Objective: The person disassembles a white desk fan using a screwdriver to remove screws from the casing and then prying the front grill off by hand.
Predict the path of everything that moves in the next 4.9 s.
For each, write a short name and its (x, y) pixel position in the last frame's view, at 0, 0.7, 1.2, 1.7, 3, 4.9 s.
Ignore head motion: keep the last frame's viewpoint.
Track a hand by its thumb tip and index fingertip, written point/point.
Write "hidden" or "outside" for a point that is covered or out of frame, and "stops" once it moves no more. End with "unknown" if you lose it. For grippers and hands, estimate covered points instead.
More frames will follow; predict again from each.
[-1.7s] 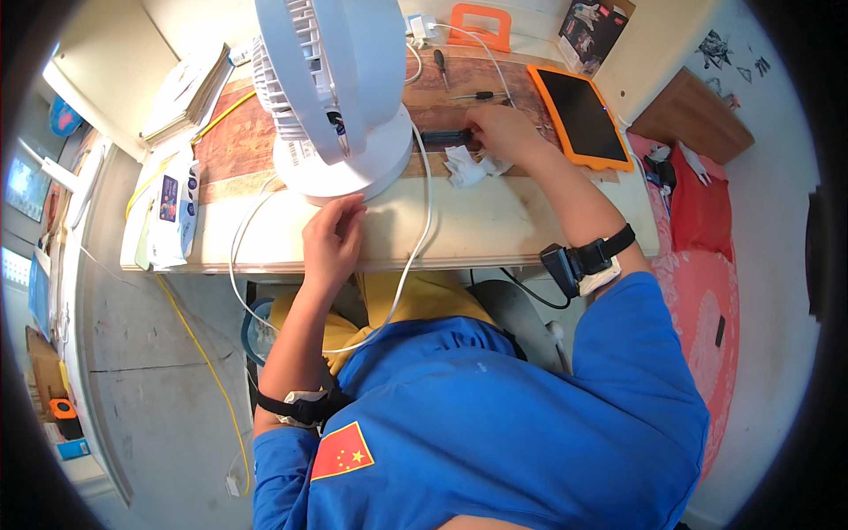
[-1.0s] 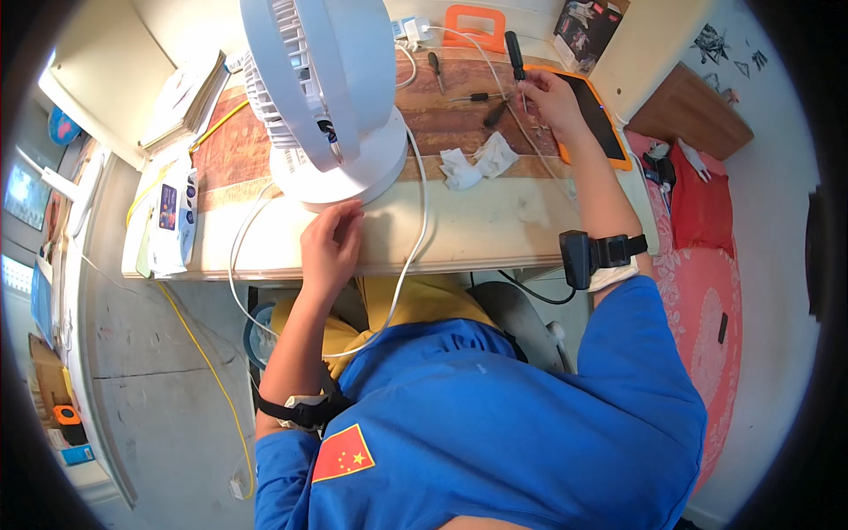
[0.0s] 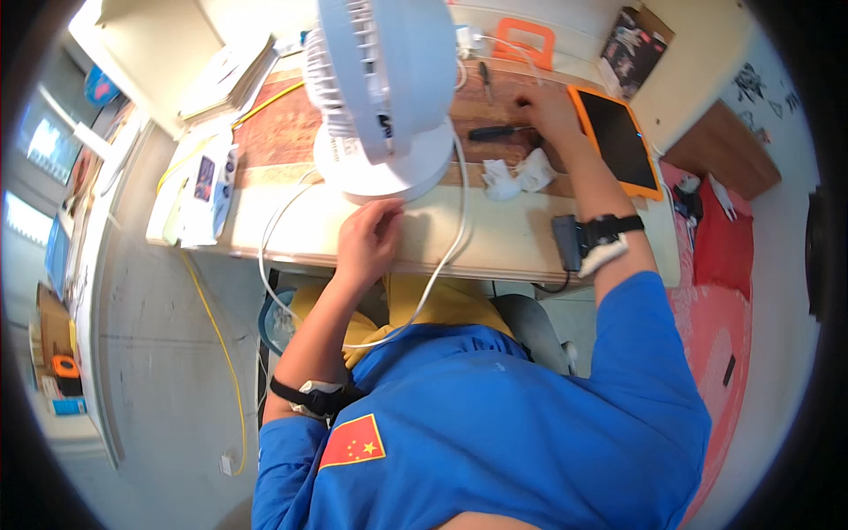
white desk fan: (384, 86) (384, 86) (384, 86) (382, 102) (383, 100) (389, 103)
thin double-ended screwdriver with black collar: (522, 101) (379, 266) (383, 198) (392, 186) (391, 183) (381, 179)
left hand: (396, 219)/(399, 203) (391, 259)/(371, 247) (382, 218)/(389, 207) (396, 209)/(400, 198) (397, 211)/(405, 198) (377, 200)/(382, 187)
right hand: (525, 105)/(517, 94) (397, 266)/(377, 258) (430, 114)/(470, 67) (414, 141)/(439, 87) (405, 151)/(436, 88) (391, 151)/(431, 79)

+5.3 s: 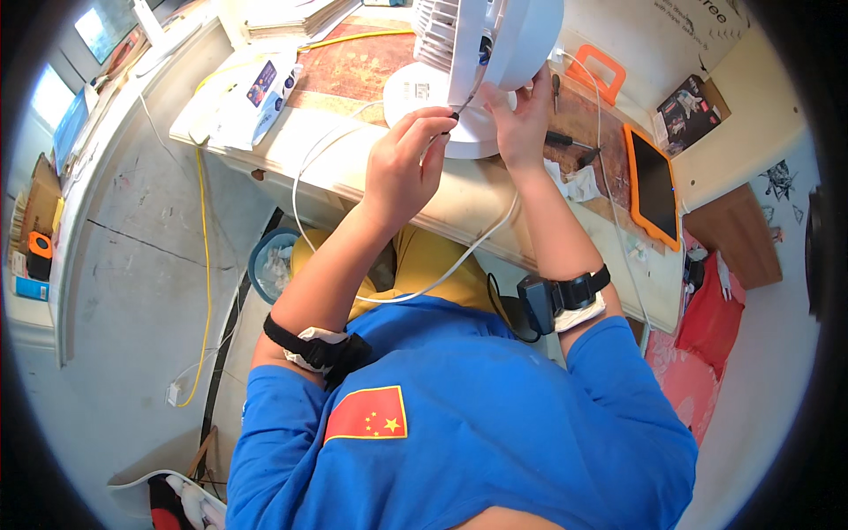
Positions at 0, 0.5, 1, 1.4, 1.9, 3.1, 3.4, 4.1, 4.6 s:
thin double-ended screwdriver with black collar: (453, 118) (467, 97) (470, 99) (461, 117) (462, 132) (419, 120) (424, 126) (433, 128) (422, 122)
left hand: (441, 137)/(450, 127) (469, 125)/(477, 109) (468, 134)/(475, 116) (457, 149)/(466, 139) (455, 164)/(462, 140) (435, 110)/(434, 105) (447, 120)/(441, 108) (449, 116)/(445, 103) (449, 111)/(439, 93)
right hand: (478, 88)/(530, 49) (483, 73)/(533, 43) (477, 90)/(529, 55) (475, 105)/(527, 67) (473, 110)/(527, 70) (499, 103)/(522, 73) (496, 101)/(516, 71) (486, 102)/(498, 76) (499, 90)/(533, 45)

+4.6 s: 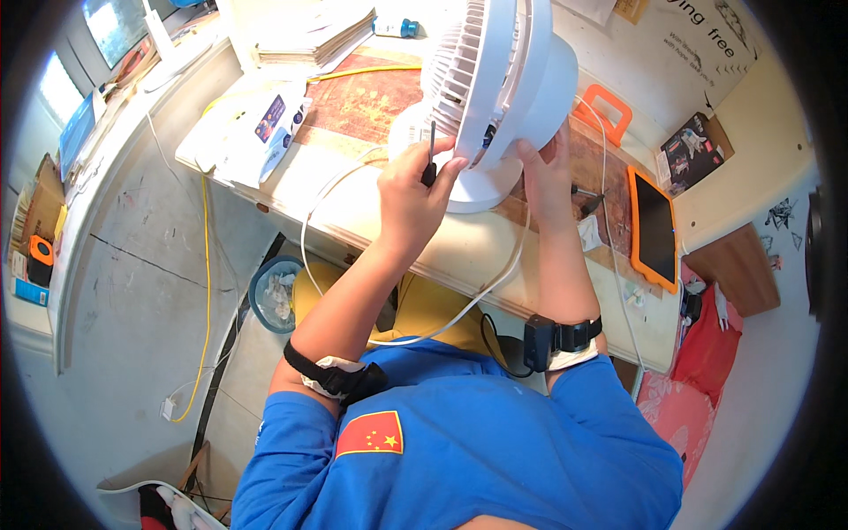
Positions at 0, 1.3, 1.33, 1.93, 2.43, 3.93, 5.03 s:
white desk fan: (490, 90) (475, 101) (476, 101) (476, 95) (480, 98) (495, 91) (517, 97)
thin double-ended screwdriver with black collar: (429, 172) (422, 157) (422, 157) (420, 158) (423, 161) (419, 155) (468, 195)
left hand: (456, 162)/(447, 143) (462, 153)/(442, 143) (462, 152)/(441, 142) (455, 149)/(438, 140) (461, 152)/(443, 140) (438, 155)/(431, 146) (478, 198)/(471, 178)
right hand: (508, 143)/(543, 93) (501, 120)/(554, 78) (499, 121)/(551, 79) (501, 121)/(550, 78) (504, 121)/(554, 80) (493, 174)/(519, 155) (511, 187)/(535, 158)

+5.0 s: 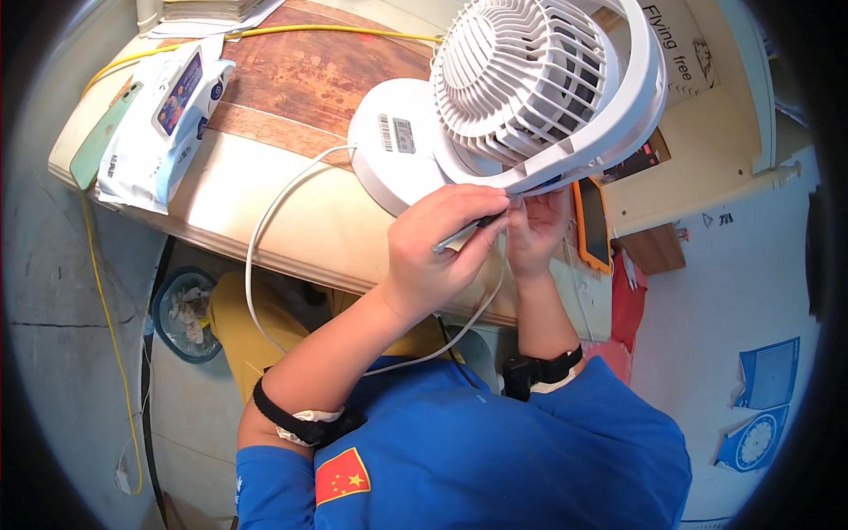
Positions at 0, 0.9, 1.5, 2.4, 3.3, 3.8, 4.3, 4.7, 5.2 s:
thin double-ended screwdriver with black collar: (488, 220) (515, 214) (483, 258) (500, 199) (489, 178) (457, 176) (450, 160) (447, 157) (441, 156)
left hand: (494, 222)/(499, 203) (518, 220)/(521, 204) (499, 236)/(510, 224) (506, 209)/(506, 186) (517, 201)/(501, 163) (506, 188)/(466, 132) (508, 184)/(458, 80) (502, 182)/(452, 77) (505, 178)/(447, 76)
right hand: (510, 200)/(536, 169) (500, 197)/(525, 174) (516, 195)/(533, 174) (512, 199)/(525, 172) (521, 197)/(531, 178) (627, 87)/(647, 35) (609, 103)/(634, 53) (579, 132)/(659, 84) (586, 136)/(633, 57)

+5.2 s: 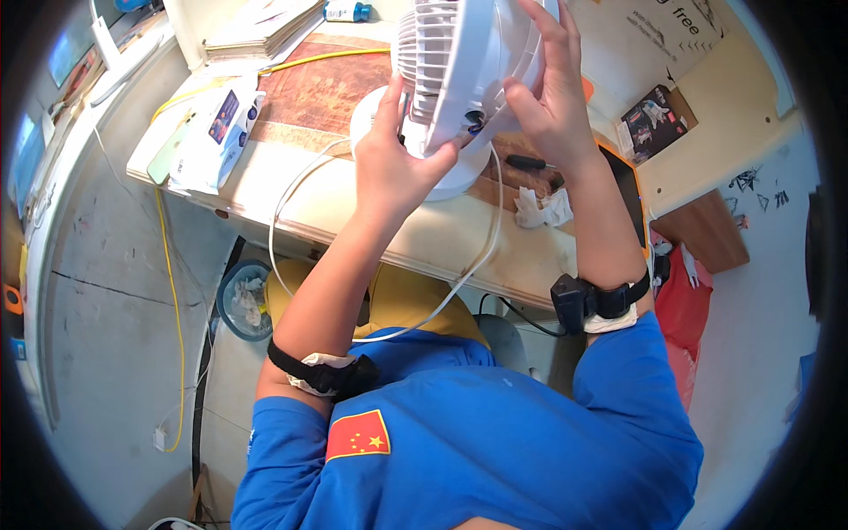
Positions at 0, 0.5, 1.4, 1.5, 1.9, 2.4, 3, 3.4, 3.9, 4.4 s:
white desk fan: (457, 79) (459, 85) (461, 78) (466, 79) (471, 75) (473, 72) stops
thin double-ended screwdriver with black collar: (400, 135) (402, 140) (401, 174) (400, 178) (412, 179) (447, 157) (440, 161) (442, 162) (459, 159) (434, 164)
left hand: (460, 145)/(396, 75) (462, 147)/(398, 77) (412, 165)/(425, 162) (416, 175)/(432, 164) (436, 194)/(432, 162) (449, 174)/(439, 155) (442, 188)/(426, 161) (445, 190)/(428, 161) (466, 199)/(449, 167) (448, 197)/(427, 162)
right hand: (514, 88)/(531, 2) (515, 89)/(532, 12) (528, 92)/(552, 13) (533, 94)/(557, 14) (540, 102)/(569, 19) (543, 103)/(578, 21) (535, 93)/(591, 20) (538, 93)/(598, 21) (536, 94)/(594, 20) (537, 101)/(582, 21)

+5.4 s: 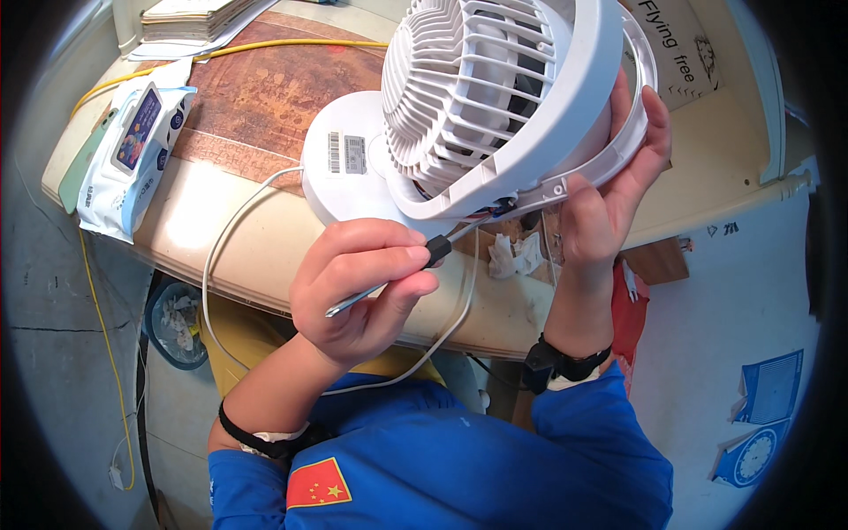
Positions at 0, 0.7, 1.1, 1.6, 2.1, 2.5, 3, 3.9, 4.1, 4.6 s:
thin double-ended screwdriver with black collar: (436, 249) (408, 248) (394, 248) (396, 247) (397, 186) (418, 184) hidden hidden hidden hidden
left hand: (441, 281)/(419, 255) (429, 253)/(433, 251) (434, 231)/(433, 195) (435, 225)/(432, 179) (443, 205)/(403, 113) (439, 202)/(420, 105) (447, 210)/(433, 105) (445, 202)/(426, 97) (444, 202)/(422, 101) (449, 212)/(424, 107)
right hand: (570, 176)/(646, 92) (571, 174)/(646, 88) (567, 165)/(639, 77) (582, 155)/(644, 78) (569, 176)/(582, 112) (576, 176)/(567, 117) (571, 182)/(574, 117) (567, 167)/(570, 107) (566, 166)/(570, 110) (565, 170)/(571, 114)

